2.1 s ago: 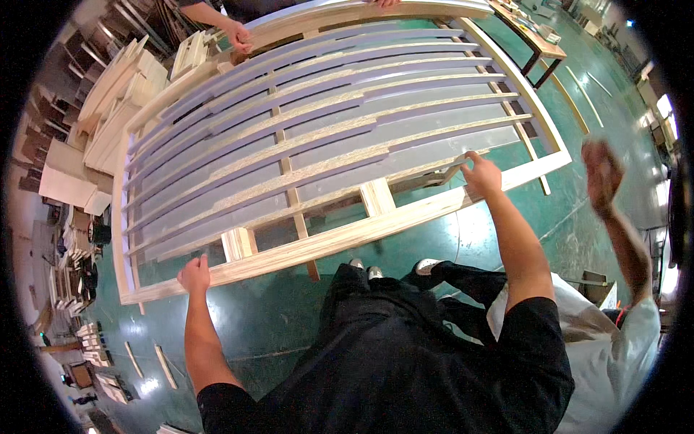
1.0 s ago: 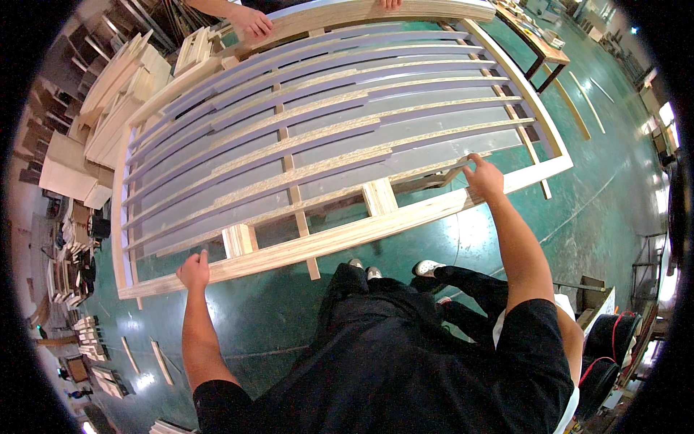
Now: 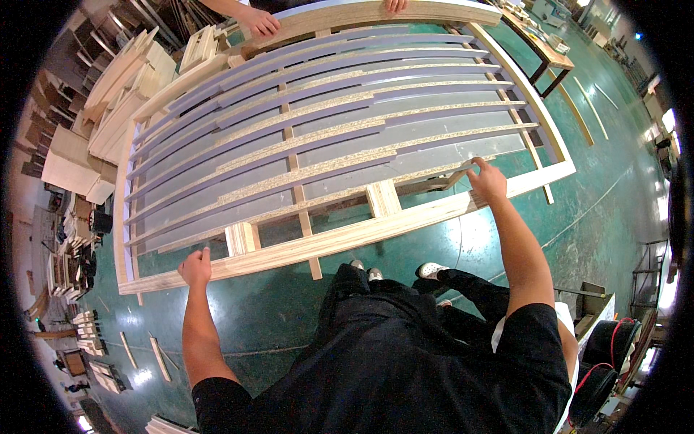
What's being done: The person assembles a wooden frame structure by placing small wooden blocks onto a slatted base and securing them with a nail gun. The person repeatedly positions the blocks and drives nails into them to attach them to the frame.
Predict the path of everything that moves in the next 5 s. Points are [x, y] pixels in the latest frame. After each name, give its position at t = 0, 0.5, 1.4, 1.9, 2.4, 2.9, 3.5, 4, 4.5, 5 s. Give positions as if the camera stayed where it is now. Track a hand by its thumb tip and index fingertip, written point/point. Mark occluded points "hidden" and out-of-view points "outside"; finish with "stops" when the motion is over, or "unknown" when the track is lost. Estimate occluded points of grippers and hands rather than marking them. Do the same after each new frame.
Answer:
long purple-faced wooden slat: hidden hidden hidden [334, 16] [334, 16] [334, 16] [312, 109] [293, 192] [306, 201] [308, 200]
left hand: [205, 248]/[204, 263] [205, 248]/[204, 264] [206, 247]/[204, 263] [205, 248]/[203, 263] [206, 248]/[204, 263] [207, 247]/[205, 261] [209, 247]/[207, 259] [258, 209]/[243, 193] [279, 214]/[276, 210] [278, 216]/[273, 211]
right hand: [469, 172]/[476, 160] [469, 172]/[476, 160] [469, 172]/[475, 160] [469, 171]/[476, 160] [470, 170]/[478, 163] [462, 162]/[461, 143] [359, 109]/[355, 92] [347, 180]/[351, 168] [342, 195]/[348, 183] [339, 196]/[341, 183]

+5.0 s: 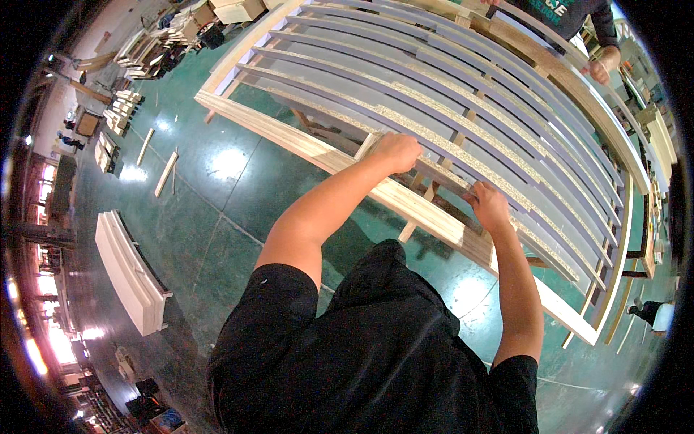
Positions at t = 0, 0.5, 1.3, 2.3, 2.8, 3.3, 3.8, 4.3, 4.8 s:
long purple-faced wooden slat: [442, 176] [436, 178] [433, 170] [464, 199] [475, 205] [455, 162] [475, 132] [455, 191] [461, 211]
yellow and black pneumatic nail gun: hidden hidden hidden hidden hidden outside outside outside [460, 423]
left hand: [411, 164]/[410, 157] [409, 163]/[406, 154] [396, 155]/[396, 145] [439, 188]/[440, 177] [464, 233]/[479, 203] [446, 169]/[452, 147] [457, 154]/[453, 143] [459, 210]/[465, 188] [458, 259]/[485, 213]
right hand: [468, 197]/[477, 190] [469, 199]/[471, 190] [460, 194]/[462, 183] [490, 224]/[495, 213] [481, 232]/[489, 216] [434, 370]/[438, 369] [339, 433]/outside outside [442, 419]/[445, 417]

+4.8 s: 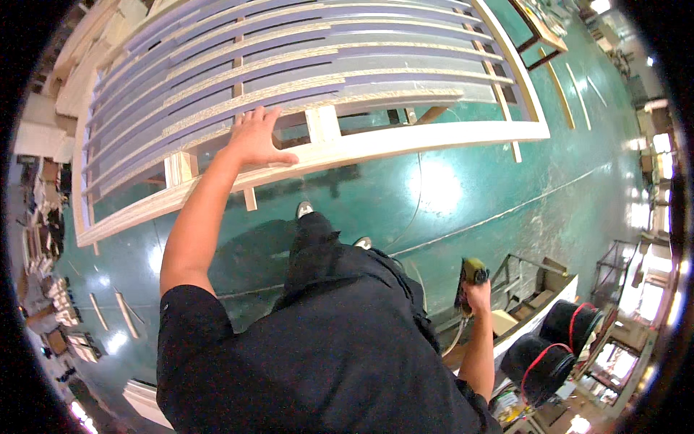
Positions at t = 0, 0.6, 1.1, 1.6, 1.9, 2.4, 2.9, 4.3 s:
long purple-faced wooden slat: [255, 127] [241, 132] [239, 134] [237, 131] [236, 131] [237, 131] [233, 132] [188, 144]
yellow and black pneumatic nail gun: [472, 277] [246, 65] [249, 68] [236, 67] [237, 69] [255, 64] [273, 71] [87, 181]
left hand: [291, 160]/[276, 106] [296, 181]/[296, 112] [290, 178]/[295, 114] [288, 180]/[294, 113] [288, 179]/[294, 113] [290, 178]/[293, 112] [287, 176]/[289, 112] [181, 207]/[174, 157]
right hand: [466, 282]/[467, 278] [383, 114]/[361, 93] [363, 107]/[342, 96] [353, 106]/[336, 96] [354, 106]/[337, 96] [367, 105]/[351, 94] [382, 112]/[363, 100] [173, 159]/[180, 140]

